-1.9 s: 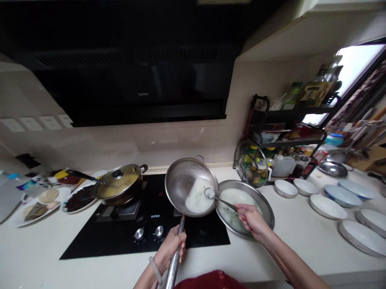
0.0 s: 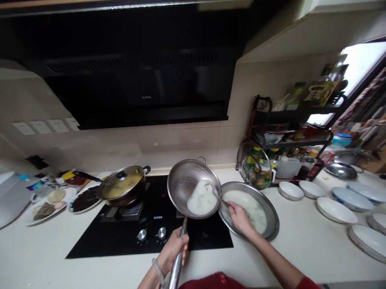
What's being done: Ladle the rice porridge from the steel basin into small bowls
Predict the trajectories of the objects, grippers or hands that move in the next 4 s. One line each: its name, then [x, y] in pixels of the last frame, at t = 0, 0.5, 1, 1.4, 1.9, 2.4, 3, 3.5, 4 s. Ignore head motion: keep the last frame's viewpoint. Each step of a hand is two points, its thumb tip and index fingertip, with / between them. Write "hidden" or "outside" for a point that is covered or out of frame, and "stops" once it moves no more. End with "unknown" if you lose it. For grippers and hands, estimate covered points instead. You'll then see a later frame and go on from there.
steel ladle with dark handle: [220, 198] [223, 201] [225, 204] [234, 202] [255, 211] [238, 202] [220, 206] [222, 206] [229, 204]
right hand: [229, 206]/[225, 202] [236, 209]/[233, 204] [240, 212]/[237, 208] [255, 215]/[251, 210] [280, 242]/[268, 230] [258, 222]/[251, 215] [233, 214]/[228, 211] [237, 214]/[234, 211] [249, 215]/[245, 211]

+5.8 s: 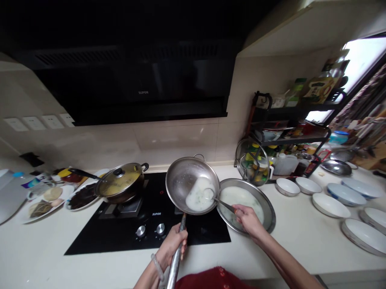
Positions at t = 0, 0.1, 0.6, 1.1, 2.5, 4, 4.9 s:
steel ladle with dark handle: [221, 202] [222, 202] [223, 202] [228, 200] [228, 195] [243, 201] [235, 195]
right hand: [235, 209]/[230, 206] [236, 209]/[232, 205] [238, 211]/[235, 206] [247, 210]/[243, 207] [240, 211]/[236, 203] [263, 214]/[259, 210] [249, 214]/[244, 204]

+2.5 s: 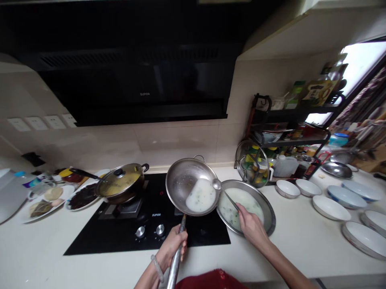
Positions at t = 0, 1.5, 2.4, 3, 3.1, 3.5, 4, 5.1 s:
steel ladle with dark handle: [227, 196] [243, 202] [235, 196] [221, 198] [222, 199] [221, 199] [233, 201] [238, 198]
right hand: [240, 212]/[235, 204] [263, 216]/[259, 211] [249, 215]/[244, 206] [232, 208]/[227, 204] [233, 207]/[228, 204] [234, 209]/[232, 205] [250, 214]/[247, 209] [255, 219]/[247, 209]

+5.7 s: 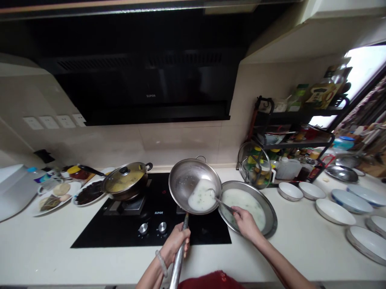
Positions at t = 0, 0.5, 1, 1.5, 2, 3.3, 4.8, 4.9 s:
steel ladle with dark handle: [222, 202] [223, 203] [240, 198] [256, 208] [225, 199] [221, 200] [241, 197] [234, 197]
right hand: [235, 212]/[229, 208] [236, 211]/[234, 208] [259, 211]/[255, 207] [278, 239]/[267, 227] [241, 213]/[234, 207] [234, 208]/[231, 204] [260, 216]/[254, 210] [251, 214]/[245, 207]

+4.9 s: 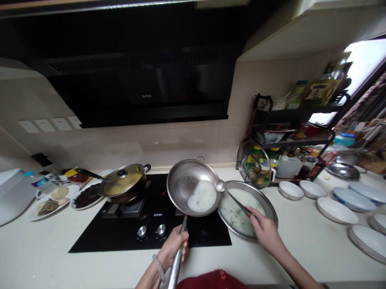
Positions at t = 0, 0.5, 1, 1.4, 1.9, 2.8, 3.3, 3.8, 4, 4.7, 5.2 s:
steel ladle with dark handle: [233, 198] [215, 205] [217, 202] [219, 203] [239, 200] [230, 198] [217, 203] [218, 203] [218, 203] [240, 202] [264, 206]
right hand: [251, 215]/[245, 208] [229, 211]/[224, 209] [232, 211]/[229, 207] [234, 211]/[231, 207] [258, 213]/[255, 209] [248, 214]/[241, 207] [230, 211]/[225, 209] [232, 211]/[230, 208] [233, 211]/[230, 208] [260, 215]/[257, 210] [279, 232]/[272, 222]

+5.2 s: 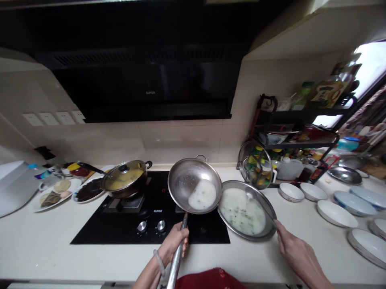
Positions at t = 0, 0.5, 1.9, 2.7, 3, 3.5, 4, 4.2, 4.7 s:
steel ladle with dark handle: [264, 206] [229, 198] [220, 200] [257, 209] [264, 204] [227, 198] [220, 199] stops
right hand: [279, 233]/[272, 223] [245, 213]/[239, 206] [233, 209]/[230, 206] [276, 228]/[269, 223] [282, 237]/[275, 225] [243, 212]/[237, 206] [231, 207]/[227, 204] [234, 208]/[230, 204] [236, 210]/[234, 205]

